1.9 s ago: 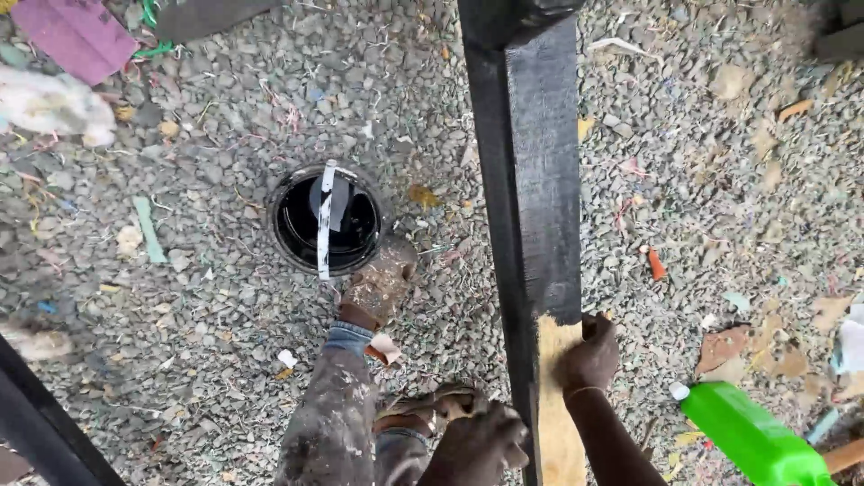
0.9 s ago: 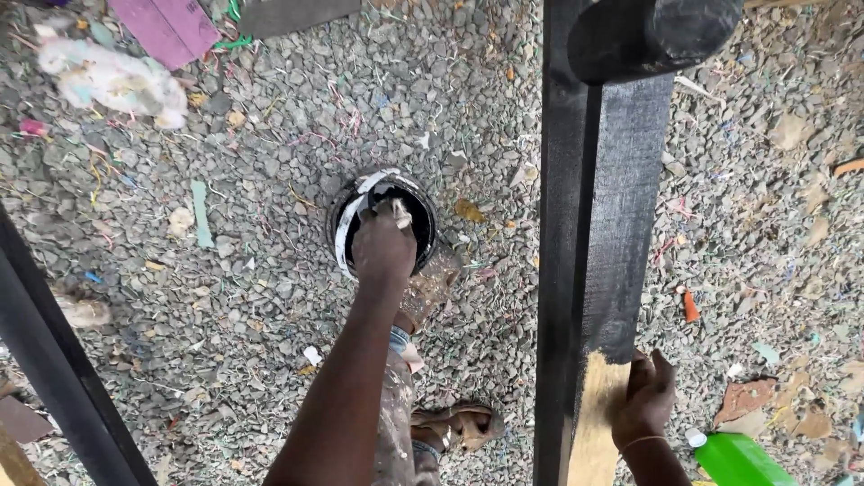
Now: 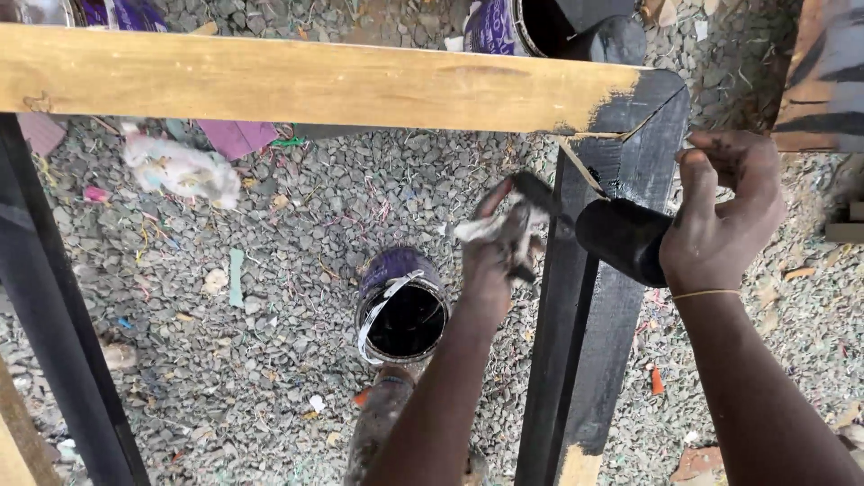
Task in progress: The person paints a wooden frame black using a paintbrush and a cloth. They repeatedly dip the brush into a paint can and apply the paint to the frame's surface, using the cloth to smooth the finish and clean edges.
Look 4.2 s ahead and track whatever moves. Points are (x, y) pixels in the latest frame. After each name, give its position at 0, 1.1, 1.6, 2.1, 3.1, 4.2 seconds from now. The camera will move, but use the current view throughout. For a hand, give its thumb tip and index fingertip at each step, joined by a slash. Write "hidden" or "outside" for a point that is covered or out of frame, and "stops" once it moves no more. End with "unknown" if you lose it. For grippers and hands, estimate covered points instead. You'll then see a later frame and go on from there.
paint-soaked white cloth pad: (513, 216) (556, 159) (642, 184) (581, 196) (553, 280) (587, 259)
left hand: (518, 206)/(508, 179) (570, 181)/(561, 141) (606, 185)/(623, 192) (577, 218)/(591, 208) (575, 277)/(568, 263) (568, 267)/(591, 275)
right hand: (703, 157)/(698, 147) (700, 161)/(671, 159) (723, 154)/(689, 147) (744, 161)/(706, 147) (725, 168)/(666, 151) (654, 439)/(635, 422)

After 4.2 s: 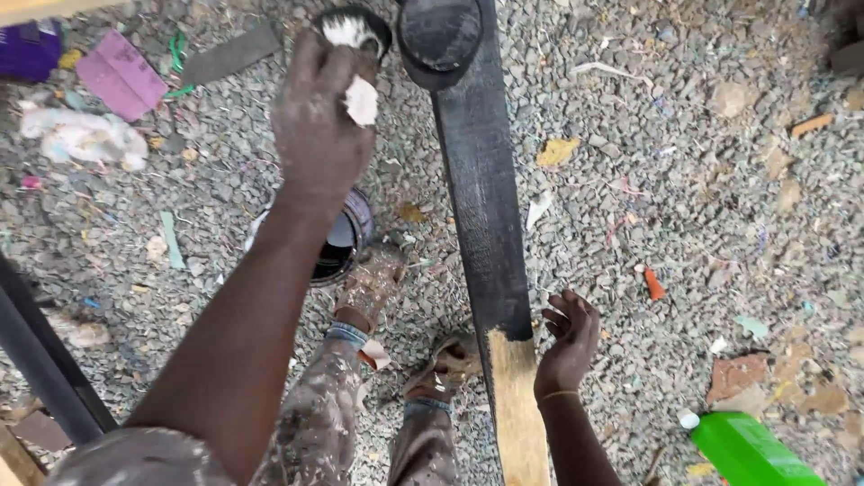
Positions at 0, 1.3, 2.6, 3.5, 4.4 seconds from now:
paint-soaked white cloth pad: (354, 54) (564, 274) (525, 382) (311, 222) (551, 427)
left hand: (341, 72)/(366, 74) (546, 274)/(537, 271) (515, 388)/(536, 366) (323, 227)/(306, 233) (537, 443)/(559, 441)
right hand: (580, 303)/(565, 294) (584, 360)/(563, 347) (589, 360)/(565, 342) (567, 393)/(548, 381) (611, 436)/(585, 415)

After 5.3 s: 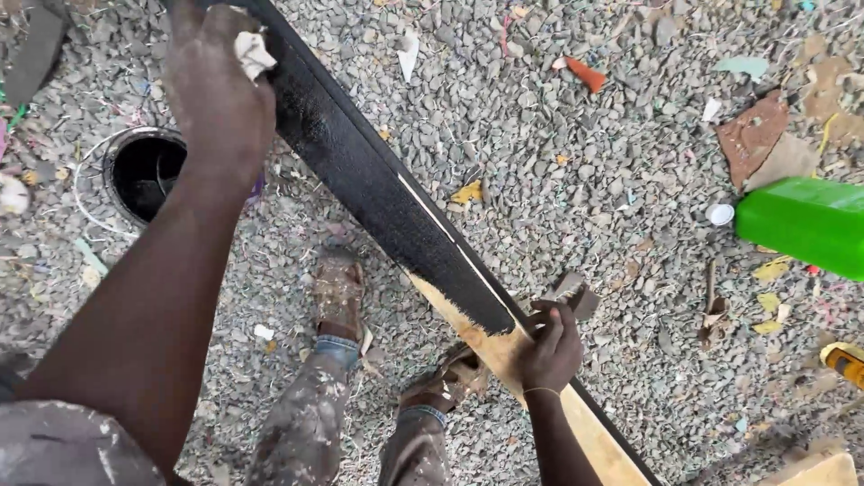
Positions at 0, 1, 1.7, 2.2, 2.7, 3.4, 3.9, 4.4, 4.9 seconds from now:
paint-soaked white cloth pad: (252, 51) (552, 266) (517, 293) outside (396, 247) (381, 271) (488, 399) (374, 246) (288, 249)
left hand: (251, 86)/(251, 30) (526, 271)/(517, 276) (492, 295)/(486, 268) (183, 17)/outside (394, 247)/(408, 227) (382, 253)/(377, 246) (497, 422)/(500, 409) (391, 254)/(384, 218) (455, 319)/(464, 301)
right hand: (563, 314)/(535, 308) (572, 315)/(571, 299) (578, 318)/(577, 296) (575, 325)/(570, 307) (569, 318)/(562, 303) (576, 317)/(563, 299) (566, 318)/(554, 302) stops

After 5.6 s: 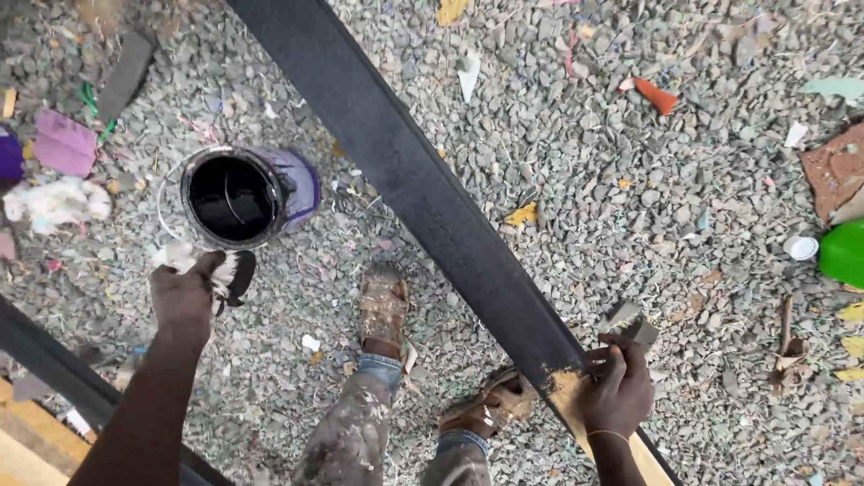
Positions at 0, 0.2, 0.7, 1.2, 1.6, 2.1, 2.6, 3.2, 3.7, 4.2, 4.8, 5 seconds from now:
paint-soaked white cloth pad: (216, 270) (220, 225) (259, 313) (366, 388) (344, 379) (374, 315) (445, 412) (543, 358) (552, 393) (585, 451) (567, 394) (557, 262)
open purple can of black paint: (246, 194) (245, 190) (288, 263) (379, 338) (384, 343) stops
left hand: (221, 257)/(194, 273) (193, 213)/(210, 212) (247, 297)/(258, 300) (370, 384)/(334, 374) (365, 398)/(349, 378) (391, 324)/(372, 315) (465, 403)/(431, 424) (541, 386)/(540, 341) (545, 413)/(564, 376) (570, 465)/(585, 432) (554, 408)/(576, 373) (531, 291)/(556, 256)
right hand: (623, 352)/(602, 339) (623, 345)/(597, 336) (643, 362)/(596, 358) (664, 451)/(653, 437) (653, 434)/(642, 433) (640, 440)/(643, 424) (638, 427)/(634, 410) outside/(670, 456) outside/(679, 476) (721, 455)/(662, 443) (717, 472)/(663, 459) (722, 474)/(663, 468)

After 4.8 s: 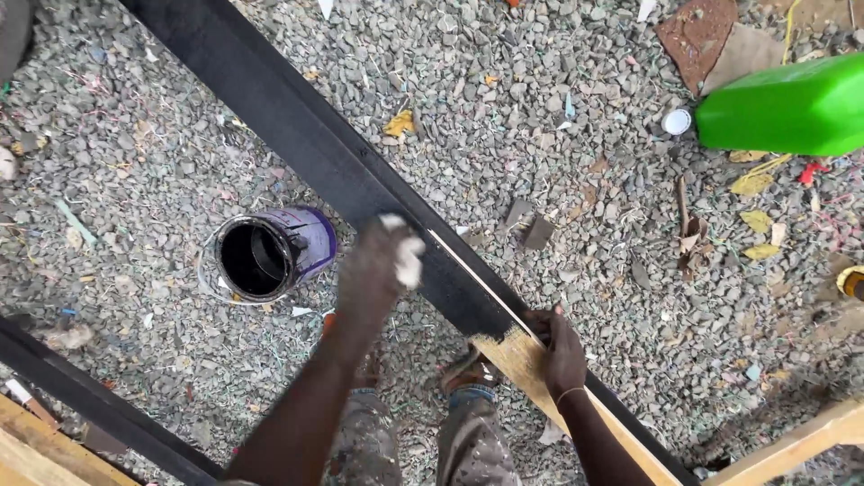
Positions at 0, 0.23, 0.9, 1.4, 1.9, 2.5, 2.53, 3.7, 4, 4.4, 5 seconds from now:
paint-soaked white cloth pad: (405, 251) (344, 100) (499, 229) (583, 356) (493, 253) (339, 177) (382, 218) (274, 236) (257, 280) (360, 345) (633, 470)
left hand: (398, 269)/(406, 227) (322, 130)/(344, 96) (488, 259)/(476, 248) (567, 348)/(558, 347) (466, 261)/(453, 265) (343, 205)/(327, 161) (380, 245)/(375, 199) (291, 246)/(280, 244) (232, 261)/(252, 271) (361, 337)/(366, 330) (623, 483)/(643, 468)
right hand: (562, 313)/(525, 319) (564, 313)/(527, 328) (589, 352)/(574, 328) (581, 358)/(587, 335) (607, 343)/(571, 327) (590, 340)/(567, 334) (595, 344)/(569, 334) (297, 297)/(301, 285) (293, 298)/(304, 308) (422, 373)/(409, 367) outside

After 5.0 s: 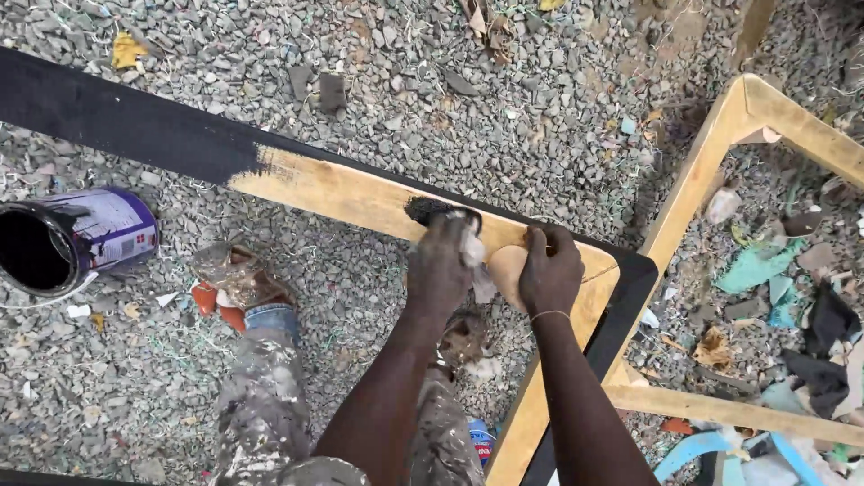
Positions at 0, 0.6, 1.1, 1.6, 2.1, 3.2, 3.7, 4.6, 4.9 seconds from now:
paint-soaked white cloth pad: (462, 236) (492, 244) (441, 225) (270, 206) (198, 168) (449, 248) (491, 223) (527, 193) (241, 121)
left hand: (463, 254)/(467, 227) (472, 250)/(491, 226) (431, 244)/(436, 208) (297, 215)/(281, 194) (200, 192)/(187, 165) (428, 254)/(444, 222) (469, 237)/(476, 205) (516, 203)/(509, 209) (211, 116)/(204, 116)
right hand: (532, 232)/(529, 232) (538, 232)/(528, 231) (537, 231)/(525, 235) (531, 234)/(519, 237) (537, 234)/(526, 236) (543, 232)/(527, 237) (557, 226)/(535, 235) (551, 231)/(539, 234) (549, 235)/(540, 237)

